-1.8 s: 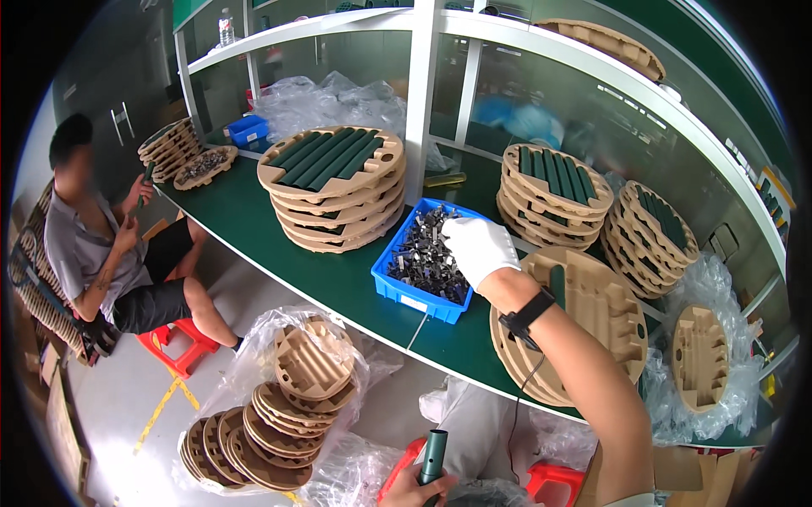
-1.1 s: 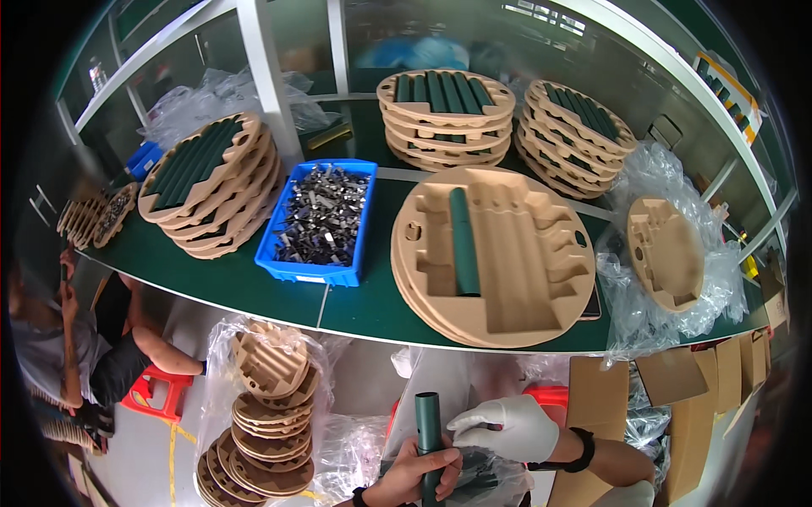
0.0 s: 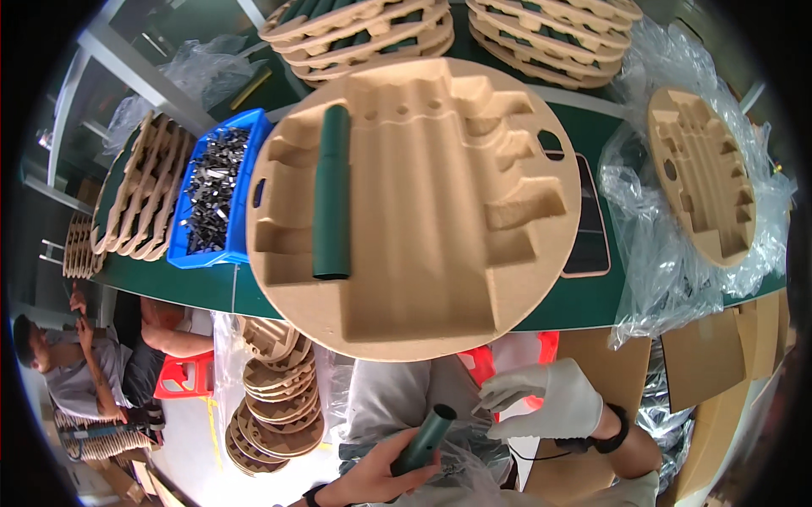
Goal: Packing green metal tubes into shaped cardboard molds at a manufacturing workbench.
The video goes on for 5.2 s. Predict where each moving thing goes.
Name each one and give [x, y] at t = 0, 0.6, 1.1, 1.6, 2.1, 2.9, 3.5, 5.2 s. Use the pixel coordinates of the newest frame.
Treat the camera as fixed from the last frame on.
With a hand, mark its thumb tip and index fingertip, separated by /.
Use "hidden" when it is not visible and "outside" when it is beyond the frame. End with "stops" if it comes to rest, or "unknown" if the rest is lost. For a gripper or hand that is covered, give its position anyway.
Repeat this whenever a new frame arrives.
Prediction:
green metal tube: [419, 449] [431, 479] [432, 486] [427, 467] [435, 480] [259, 262] [306, 187] [309, 185]
small metal spring clip: [481, 409] [484, 451] hidden hidden hidden hidden hidden hidden
left hand: [438, 470]/[440, 446] [437, 499]/[450, 460] [441, 503]/[459, 460] [432, 493]/[444, 463] [438, 504]/[456, 471] [266, 245]/[256, 200] [306, 159]/[297, 163] [355, 392]/[359, 388]
right hand: [496, 432]/[490, 384] [484, 469]/[469, 446] [485, 469]/[472, 459] [479, 450]/[463, 428] [471, 500]/[427, 449] [446, 448]/[442, 430] [454, 432]/[448, 413] [545, 379]/[546, 381]

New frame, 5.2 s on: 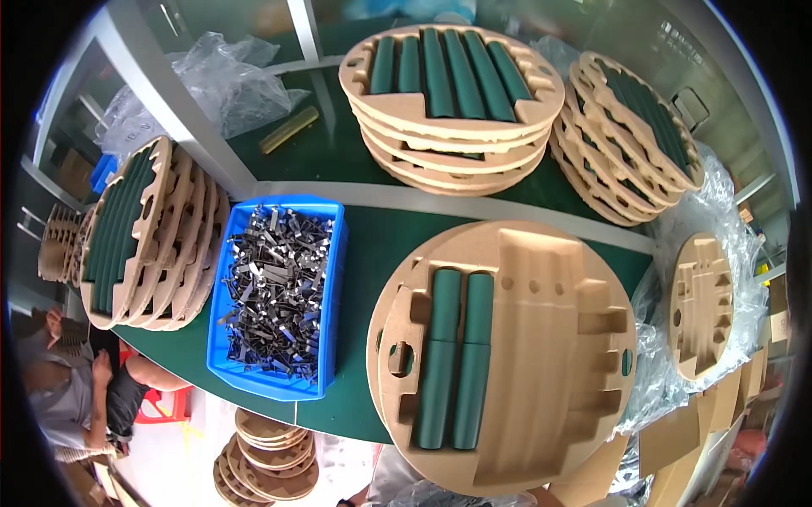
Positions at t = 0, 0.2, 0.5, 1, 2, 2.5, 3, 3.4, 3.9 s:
clear plastic bag of green tubes: [450, 498] [450, 498] outside outside outside outside outside stops
left hand: [365, 447]/[367, 441] [366, 437]/[367, 430] [382, 453]/[378, 442] outside/[409, 505] outside outside outside outside outside
right hand: [534, 437]/[533, 437] [549, 399]/[545, 402] [468, 443]/[471, 437] [474, 497]/[474, 487] outside outside/[421, 502] outside/[405, 496] outside/[376, 481] [176, 403]/[182, 357]

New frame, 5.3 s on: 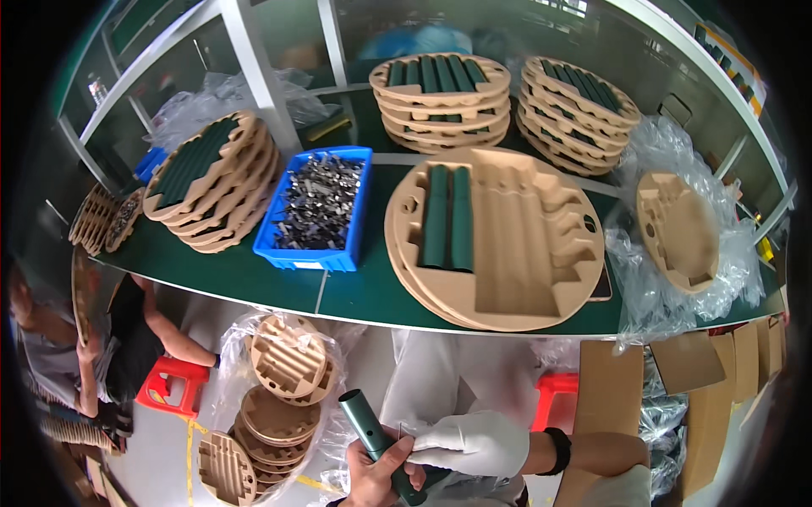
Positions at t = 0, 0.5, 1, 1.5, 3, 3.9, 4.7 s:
green metal tube: [381, 446] [443, 445] [457, 440] [459, 456] [470, 496] [461, 464] [450, 435]
small metal spring clip: hidden [475, 449] [487, 456] [501, 413] hidden hidden hidden
left hand: [402, 442]/[401, 441] [464, 450]/[461, 454] [475, 455]/[475, 454] [470, 479]/[470, 468] outside/[462, 504] [474, 497]/[482, 474] [466, 462]/[442, 433]
right hand: [422, 458]/[412, 452] [481, 468]/[462, 433] [486, 471]/[472, 438] [511, 428]/[499, 384] [515, 485]/[493, 475] [503, 456]/[482, 409] [457, 450]/[427, 424]

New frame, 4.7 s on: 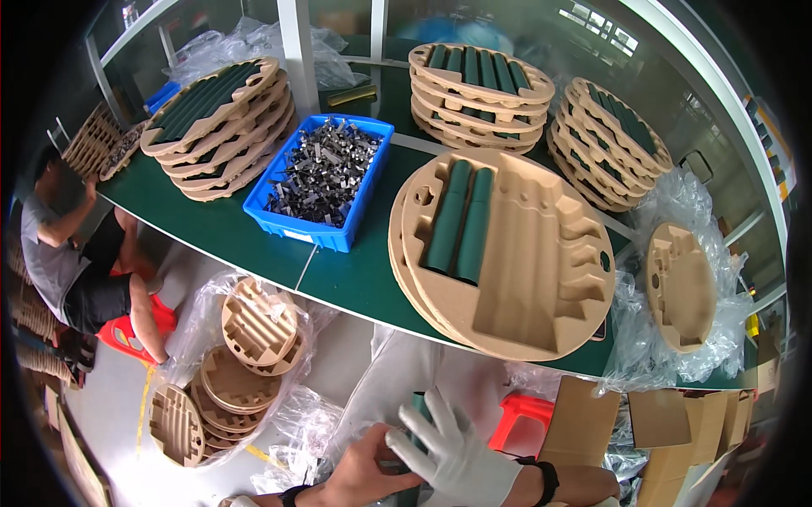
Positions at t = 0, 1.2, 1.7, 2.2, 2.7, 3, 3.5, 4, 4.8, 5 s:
green metal tube: [414, 450] [602, 260] [572, 256] stops
left hand: [424, 477]/[403, 441] [424, 484]/[434, 467] [423, 488]/[416, 481] [406, 487]/[407, 477] outside outside outside outside outside outside
right hand: [417, 463]/[391, 432] [628, 295]/[620, 259] [578, 306]/[579, 252] [541, 386]/[564, 327] [412, 499]/[412, 494] [419, 490]/[417, 481] [413, 492]/[412, 480] [413, 489]/[415, 480] [422, 488]/[428, 475] [417, 495]/[423, 468]

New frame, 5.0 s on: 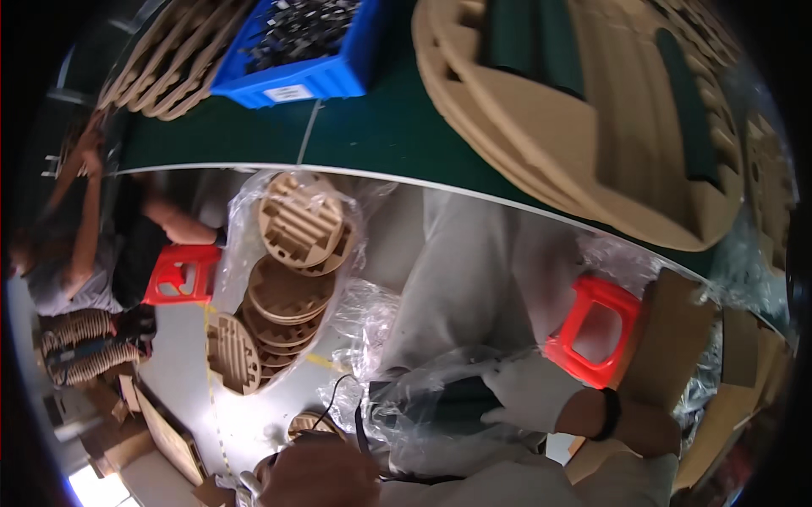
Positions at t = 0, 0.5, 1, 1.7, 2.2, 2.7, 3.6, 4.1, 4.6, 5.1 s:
green metal tube: hidden [461, 403] [484, 411] [475, 420] [358, 364] [273, 363] [302, 341] [378, 372] [478, 389] [488, 388]
small metal spring clip: hidden hidden hidden hidden hidden hidden hidden [401, 427] [547, 378] [552, 381]
left hand: [376, 486]/[364, 473] [395, 400]/[401, 371] [380, 398]/[391, 372] [466, 439]/[490, 402] [306, 363]/[400, 303] [235, 336]/[292, 344] [296, 341]/[330, 344] [379, 372]/[426, 360] [525, 380]/[517, 382] [544, 363]/[534, 367]
right hand: [489, 414]/[499, 378] [507, 418]/[516, 385] [514, 432]/[501, 392] [539, 441]/[500, 399] [497, 412]/[486, 395] outside [257, 30]/[286, 25] [464, 433]/[429, 420] [551, 400]/[557, 355] [543, 401]/[562, 347]

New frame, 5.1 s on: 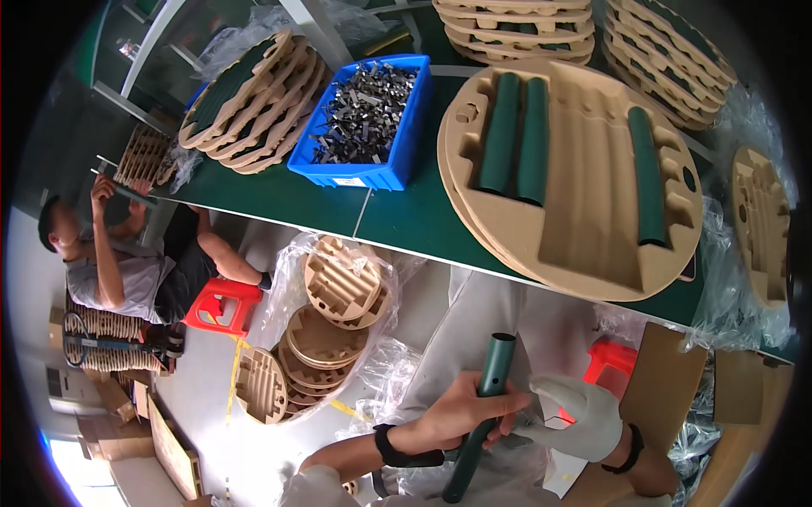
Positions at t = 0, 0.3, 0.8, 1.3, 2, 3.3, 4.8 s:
green metal tube: [480, 418] [471, 419] [464, 464] [464, 478] [466, 456] [529, 122] [521, 150]
small metal spring clip: [530, 412] [552, 415] [548, 433] hidden hidden hidden hidden
left hand: [525, 399]/[519, 403] [514, 419]/[507, 405] [479, 483]/[495, 451] [477, 501]/[503, 462] [477, 472]/[494, 436] [563, 69]/[541, 71] [576, 445]/[601, 427]
right hand: [524, 429]/[537, 384] [540, 426]/[552, 382] [553, 446]/[559, 417] [539, 478]/[532, 459] [522, 485]/[494, 417] [481, 449]/[474, 417] [496, 351]/[482, 352]

